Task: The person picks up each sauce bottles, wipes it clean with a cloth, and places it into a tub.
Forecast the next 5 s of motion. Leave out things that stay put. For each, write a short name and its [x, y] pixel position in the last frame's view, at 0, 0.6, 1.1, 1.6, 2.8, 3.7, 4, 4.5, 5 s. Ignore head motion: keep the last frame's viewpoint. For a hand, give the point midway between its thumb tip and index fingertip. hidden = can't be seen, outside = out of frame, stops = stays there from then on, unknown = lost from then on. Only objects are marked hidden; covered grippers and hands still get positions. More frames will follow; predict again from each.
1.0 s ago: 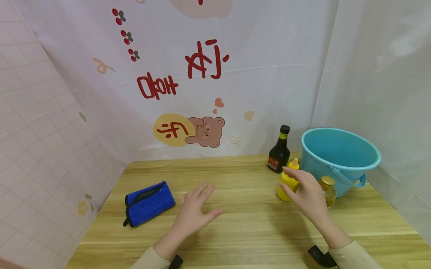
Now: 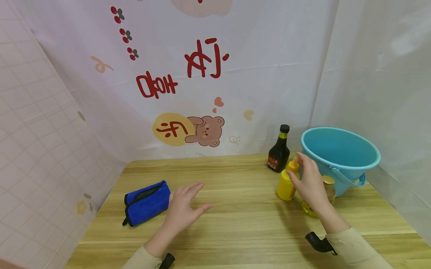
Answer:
yellow squeeze bottle: [287, 182] [287, 182] [286, 182] [273, 180] [239, 182] stops
left hand: [209, 196] [196, 194] [188, 194] [172, 192] [162, 200] [161, 202] stops
right hand: [295, 164] [295, 164] [294, 165] [277, 164] [238, 166] stops

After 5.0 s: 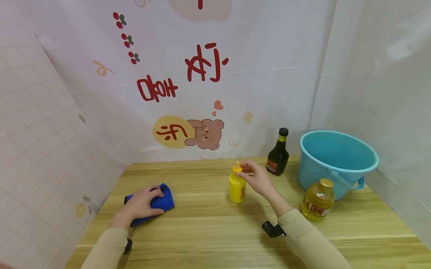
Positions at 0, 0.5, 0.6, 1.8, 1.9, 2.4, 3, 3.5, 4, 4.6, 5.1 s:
blue cloth with black trim: [153, 204] [153, 204] [153, 204] [178, 190] [183, 189] [203, 183] [219, 184] [220, 190] [217, 200] [218, 205] [216, 204]
left hand: [163, 206] [163, 204] [163, 203] [183, 184] [188, 181] [210, 173] [225, 176] [227, 183] [224, 195] [227, 201] [224, 197]

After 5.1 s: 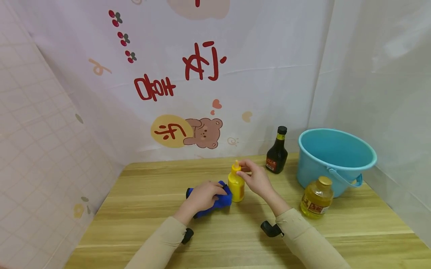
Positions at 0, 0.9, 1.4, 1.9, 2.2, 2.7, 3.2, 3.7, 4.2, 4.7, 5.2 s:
blue cloth with black trim: [215, 203] [219, 187] [218, 191] [217, 194] [216, 200] [216, 204] [215, 205] [211, 201] [206, 198] [203, 193] [206, 187]
left hand: [223, 196] [227, 180] [225, 185] [224, 187] [224, 194] [226, 199] [224, 200] [219, 196] [215, 192] [210, 187] [214, 180]

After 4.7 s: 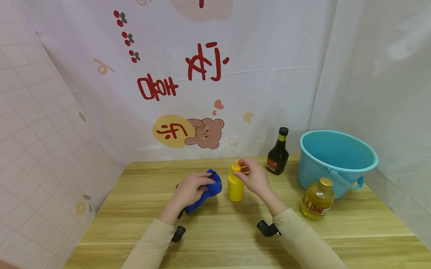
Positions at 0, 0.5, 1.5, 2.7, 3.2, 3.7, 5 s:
blue cloth with black trim: [204, 193] [208, 186] [218, 191] [215, 203] [215, 206] [208, 192] [218, 190]
left hand: [212, 187] [216, 180] [226, 185] [224, 199] [224, 202] [217, 185] [225, 182]

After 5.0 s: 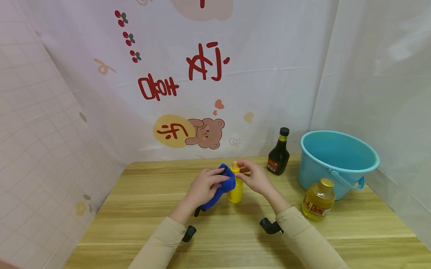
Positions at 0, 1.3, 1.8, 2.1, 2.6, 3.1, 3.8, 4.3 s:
blue cloth with black trim: [218, 191] [216, 203] [216, 206] [216, 206] [214, 205] [211, 191] [219, 189] [220, 192]
left hand: [225, 182] [224, 198] [225, 201] [225, 201] [222, 199] [220, 183] [228, 182] [228, 186]

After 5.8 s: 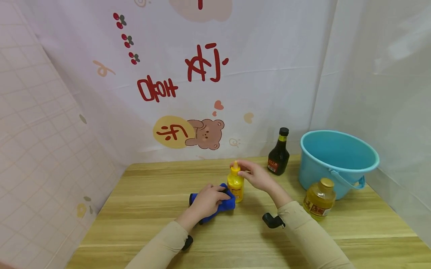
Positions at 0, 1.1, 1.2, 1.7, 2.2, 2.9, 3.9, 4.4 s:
blue cloth with black trim: [218, 206] [217, 189] [219, 189] [219, 193] [216, 200] [217, 205] [214, 206] [211, 195]
left hand: [227, 201] [224, 179] [226, 180] [227, 185] [225, 192] [226, 199] [222, 199] [219, 186]

